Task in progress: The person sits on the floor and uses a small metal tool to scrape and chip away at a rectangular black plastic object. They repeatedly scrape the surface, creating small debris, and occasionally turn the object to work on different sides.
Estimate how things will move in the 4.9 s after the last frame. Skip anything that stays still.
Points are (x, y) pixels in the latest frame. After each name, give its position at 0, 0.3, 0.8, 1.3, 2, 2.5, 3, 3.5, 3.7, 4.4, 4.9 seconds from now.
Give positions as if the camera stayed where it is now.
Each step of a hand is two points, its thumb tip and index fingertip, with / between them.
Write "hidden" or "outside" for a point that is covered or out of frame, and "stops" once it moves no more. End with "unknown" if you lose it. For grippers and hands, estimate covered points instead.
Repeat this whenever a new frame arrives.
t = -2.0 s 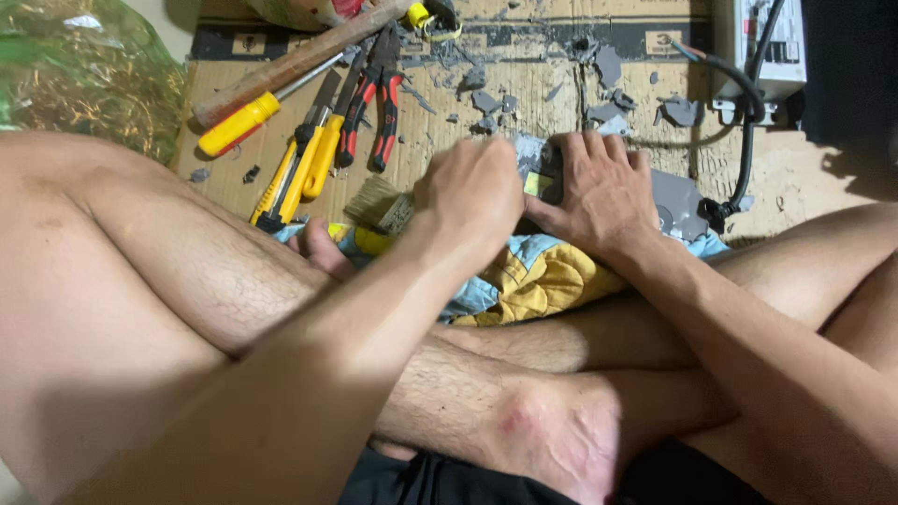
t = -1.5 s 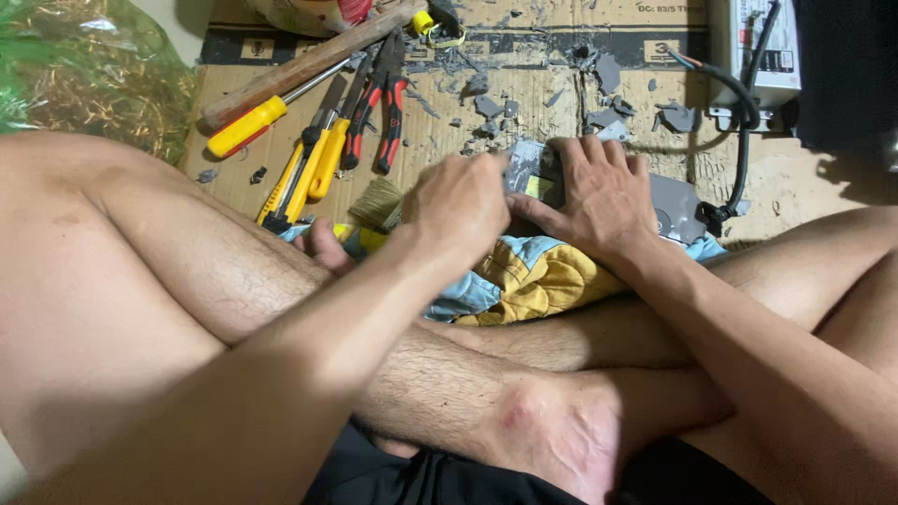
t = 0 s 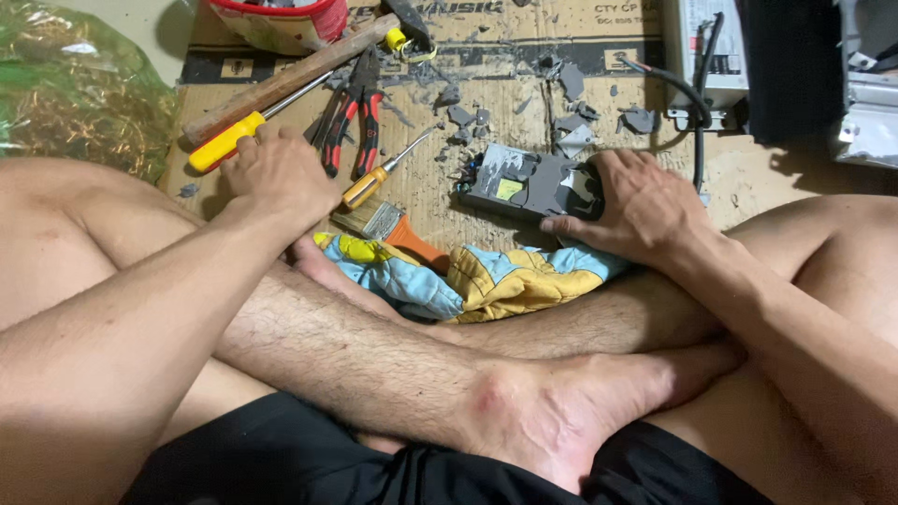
yellow-handled metal file: (331, 107) (322, 132) (464, 172) (469, 168) (480, 167) (468, 167) (481, 175) (477, 178) (485, 183) (479, 175) (472, 166)
left hand: (324, 176)/(288, 153) (329, 162)/(303, 157) (454, 200)/(444, 192) (463, 208)/(454, 193) (472, 225)/(469, 215) (465, 236)/(465, 239) (486, 205)/(473, 225) (483, 207)/(465, 232) (485, 206)/(466, 230) (482, 221)/(468, 245) (475, 196)/(461, 222)
right hand: (543, 226)/(598, 168) (528, 217)/(590, 169) stops

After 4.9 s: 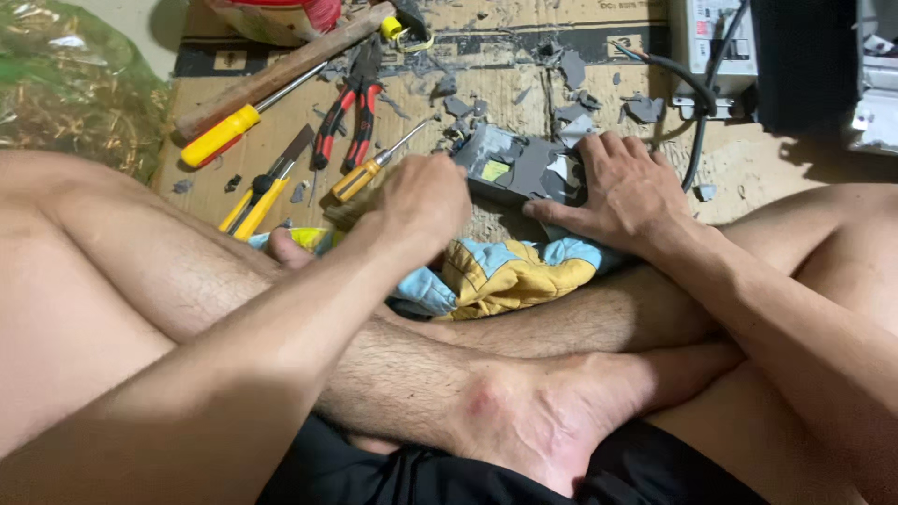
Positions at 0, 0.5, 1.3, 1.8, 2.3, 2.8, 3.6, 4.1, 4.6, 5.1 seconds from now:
small amber-handled screwdriver: (379, 163) (379, 163) (379, 163) (379, 163) (379, 163) (391, 166) (410, 172) (433, 178) (457, 183) (455, 193)
yellow-handled metal file: (462, 159) (487, 166) (462, 178) (451, 179) (413, 161) (387, 151) (296, 162) stops
left hand: (467, 189)/(453, 216) (478, 193)/(472, 222) (462, 205)/(447, 228) (451, 210)/(438, 234) (398, 169)/(397, 191) (379, 158)/(379, 166) (402, 198)/(398, 189) (436, 251)/(443, 254) (455, 244)/(459, 210) (454, 247)/(461, 218)
right hand: (523, 204)/(584, 156) (522, 204)/(583, 157) (522, 207)/(583, 158) (523, 206)/(584, 158) (533, 207)/(579, 144) (505, 214)/(513, 134) (489, 214)/(534, 147) stops

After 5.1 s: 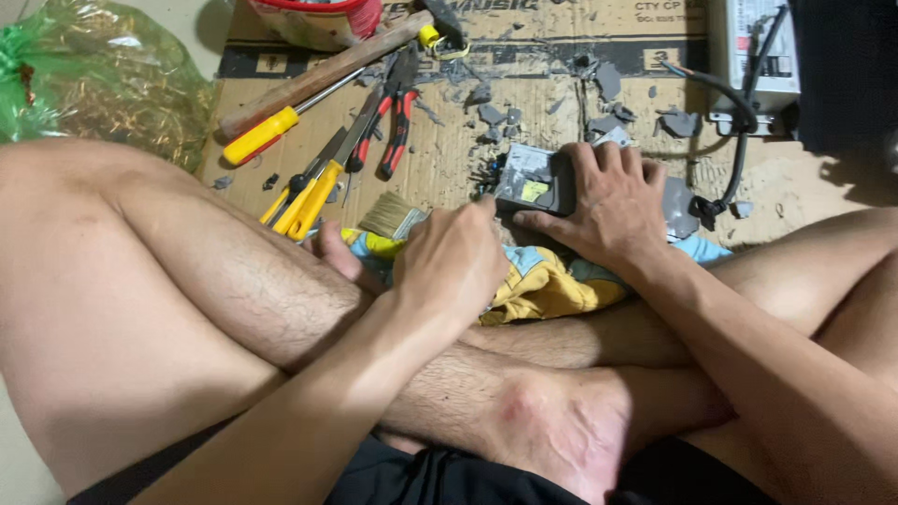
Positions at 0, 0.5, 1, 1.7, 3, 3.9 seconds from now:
rectangular black and grey potted module: (581, 188) (595, 191) (595, 193) (598, 197) (581, 187) (579, 187)
small amber-handled screwdriver: (491, 196) (484, 205) (478, 209) (484, 204) (492, 185) (494, 194)
left hand: (488, 250)/(495, 222) (472, 231)/(485, 209) (467, 237)/(476, 213) (471, 243)/(482, 216) (486, 240)/(497, 216) (492, 240)/(504, 216)
right hand: (519, 221)/(570, 158) (498, 203)/(530, 139) (491, 175)/(504, 147) (504, 160)/(505, 143) (567, 153)/(586, 163) (565, 152)/(588, 163)

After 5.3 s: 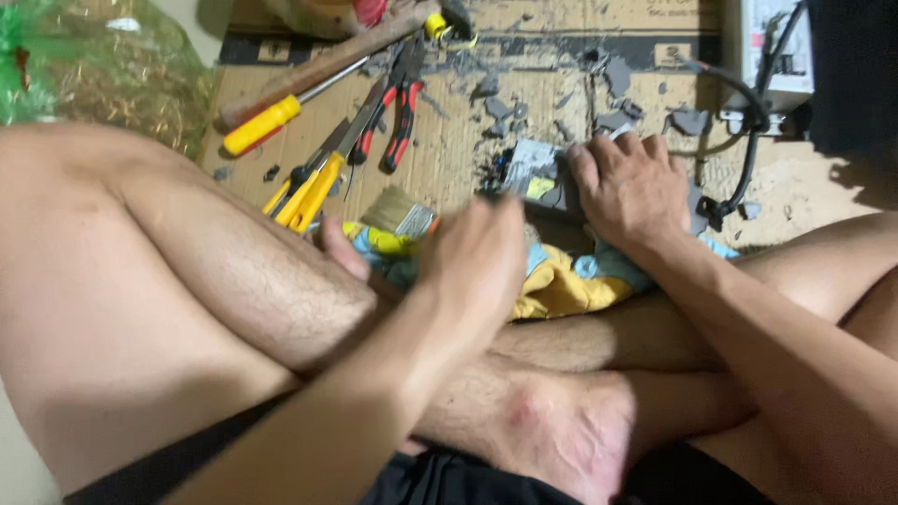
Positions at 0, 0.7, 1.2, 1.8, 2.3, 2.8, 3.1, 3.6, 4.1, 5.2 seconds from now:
left hand: (505, 237)/(511, 217) (503, 232)/(502, 200) (512, 223)/(508, 197) (498, 252)/(504, 211) (504, 236)/(500, 202) (508, 233)/(507, 201) (502, 235)/(502, 194) (507, 228)/(511, 195) (504, 240)/(511, 216) (499, 251)/(514, 211)

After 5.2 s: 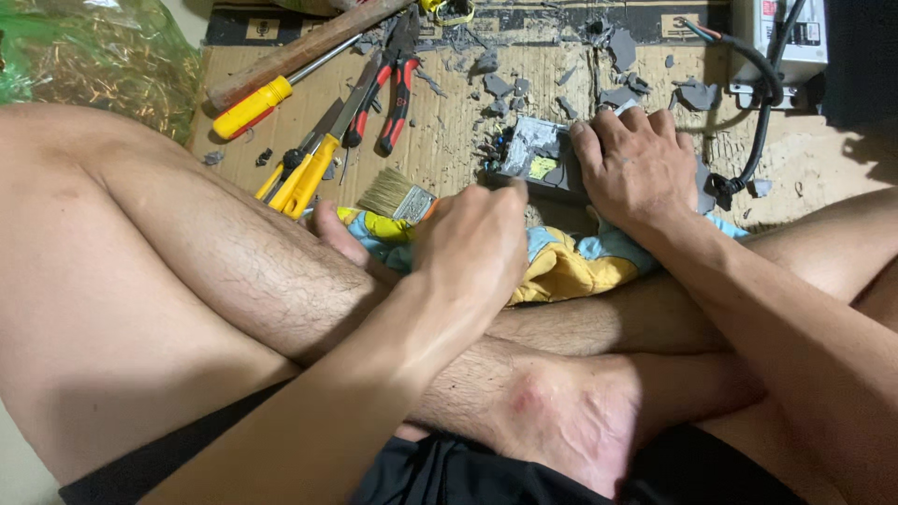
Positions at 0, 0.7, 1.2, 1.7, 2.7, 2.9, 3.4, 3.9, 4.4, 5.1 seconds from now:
yellow-handled metal file: (335, 135) (335, 135) (335, 135) (335, 135) (335, 135) (335, 135) (367, 87) (300, 119) (302, 132) (411, 140)
red and black pliers: (390, 81) (390, 81) (390, 81) (390, 81) (390, 81) (390, 81) (390, 81) (390, 61) stops
left hand: (500, 237)/(515, 196) (496, 231)/(508, 194) (498, 237)/(514, 200) (493, 237)/(512, 208) (508, 212)/(514, 202) (496, 210)/(501, 182) (430, 133)/(415, 149) (360, 93)/(358, 91) (321, 124)/(320, 108) (474, 145)/(449, 158)

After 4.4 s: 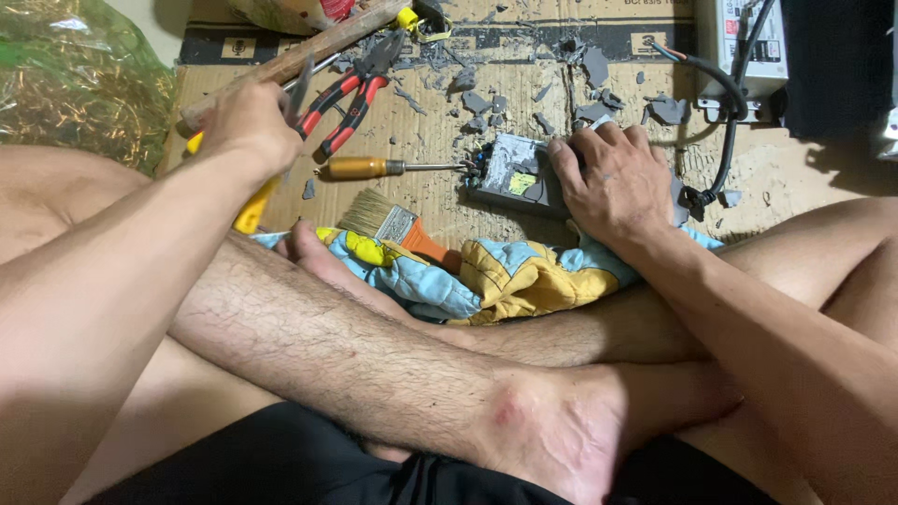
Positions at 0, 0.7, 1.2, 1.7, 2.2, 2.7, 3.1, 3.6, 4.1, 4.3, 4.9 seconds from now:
yellow-handled metal file: (278, 147) (389, 155) (390, 139) (393, 137) (398, 154) (407, 155) (397, 169) (395, 174) (392, 177) (384, 134) (393, 142)
left hand: (297, 139)/(295, 123) (453, 159)/(427, 172) (461, 146)/(431, 152) (459, 156)/(428, 171) (463, 162)/(451, 175) (463, 156)/(458, 166) (454, 166)/(455, 170) (452, 173)/(449, 181) (446, 185)/(443, 185) (455, 144)/(431, 144) (450, 146)/(443, 151)

